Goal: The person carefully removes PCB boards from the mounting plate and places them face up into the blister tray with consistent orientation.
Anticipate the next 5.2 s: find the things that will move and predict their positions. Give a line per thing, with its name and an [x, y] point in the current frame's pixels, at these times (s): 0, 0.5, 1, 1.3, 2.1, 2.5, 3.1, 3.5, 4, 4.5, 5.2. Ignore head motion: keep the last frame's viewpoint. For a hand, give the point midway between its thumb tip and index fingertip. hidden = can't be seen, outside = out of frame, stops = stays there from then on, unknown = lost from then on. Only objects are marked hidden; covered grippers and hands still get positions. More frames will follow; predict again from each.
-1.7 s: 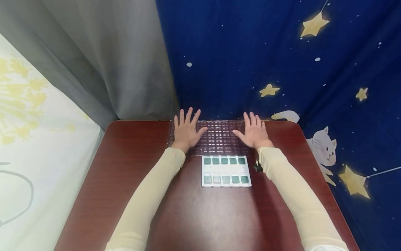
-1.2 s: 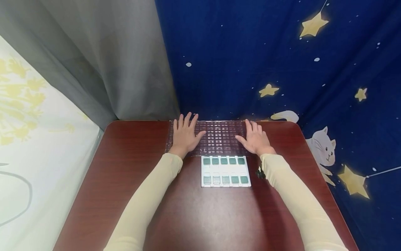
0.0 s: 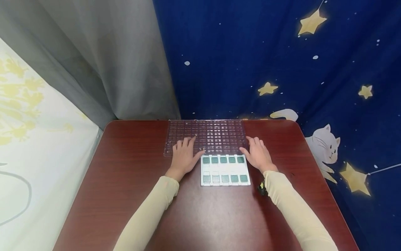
small green square PCB: [241, 160] [241, 160] [241, 160] [241, 160] [241, 159] [242, 159] [244, 158] [244, 156] [244, 148] stops
left hand: [195, 144] [197, 154] [198, 159] [198, 160] [199, 163] [200, 163] stops
right hand: [241, 143] [241, 149] [238, 154] [237, 156] [236, 160] [238, 160] [240, 159] [241, 157] [241, 149] stops

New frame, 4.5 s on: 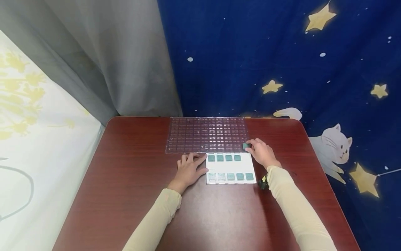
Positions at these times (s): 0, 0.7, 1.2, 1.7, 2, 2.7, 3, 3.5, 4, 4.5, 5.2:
right hand: [243, 147] [242, 147] [242, 147] [242, 147] [242, 147] [245, 161] [245, 168] [244, 175] [244, 178] stops

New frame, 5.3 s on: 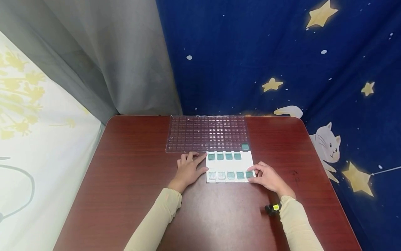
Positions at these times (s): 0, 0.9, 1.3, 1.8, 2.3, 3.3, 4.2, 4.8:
small green square PCB: [249, 174] [250, 164] [251, 152] [249, 141] [245, 138] stops
right hand: [245, 177] [246, 166] [246, 153] [245, 142] [242, 138] stops

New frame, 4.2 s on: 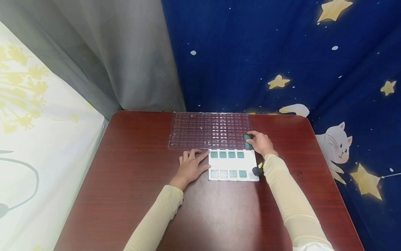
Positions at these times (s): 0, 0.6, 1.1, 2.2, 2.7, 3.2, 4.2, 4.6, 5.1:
small green square PCB: [241, 155] [241, 155] [241, 155] [241, 155] [240, 155] [241, 154] [242, 147] stops
right hand: [245, 136] [245, 136] [242, 138] [236, 154] [236, 156] [236, 155] [237, 147] [238, 143] [237, 143]

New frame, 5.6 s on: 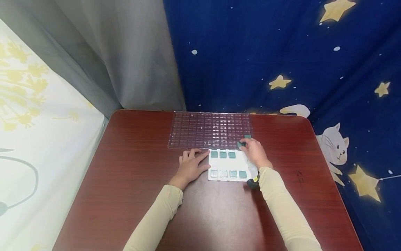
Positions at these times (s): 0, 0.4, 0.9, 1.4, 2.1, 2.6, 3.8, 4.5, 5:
small green square PCB: [242, 174] [242, 174] [242, 174] [242, 174] [242, 174] [243, 174] [245, 162] [246, 143] [242, 139]
right hand: [237, 144] [237, 144] [237, 149] [239, 162] [238, 174] [238, 176] [240, 164] [241, 144] [239, 140]

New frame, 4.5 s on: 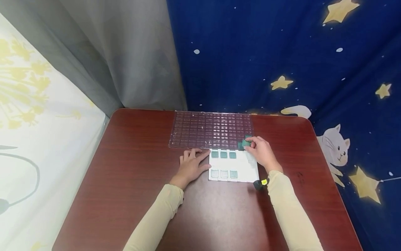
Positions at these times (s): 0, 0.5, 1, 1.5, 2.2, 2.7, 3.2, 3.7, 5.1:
small green square PCB: [246, 144] [243, 139] stops
right hand: [242, 144] [239, 140] [238, 138] [238, 138] [237, 137] [232, 147] [229, 152] [229, 155] [233, 149]

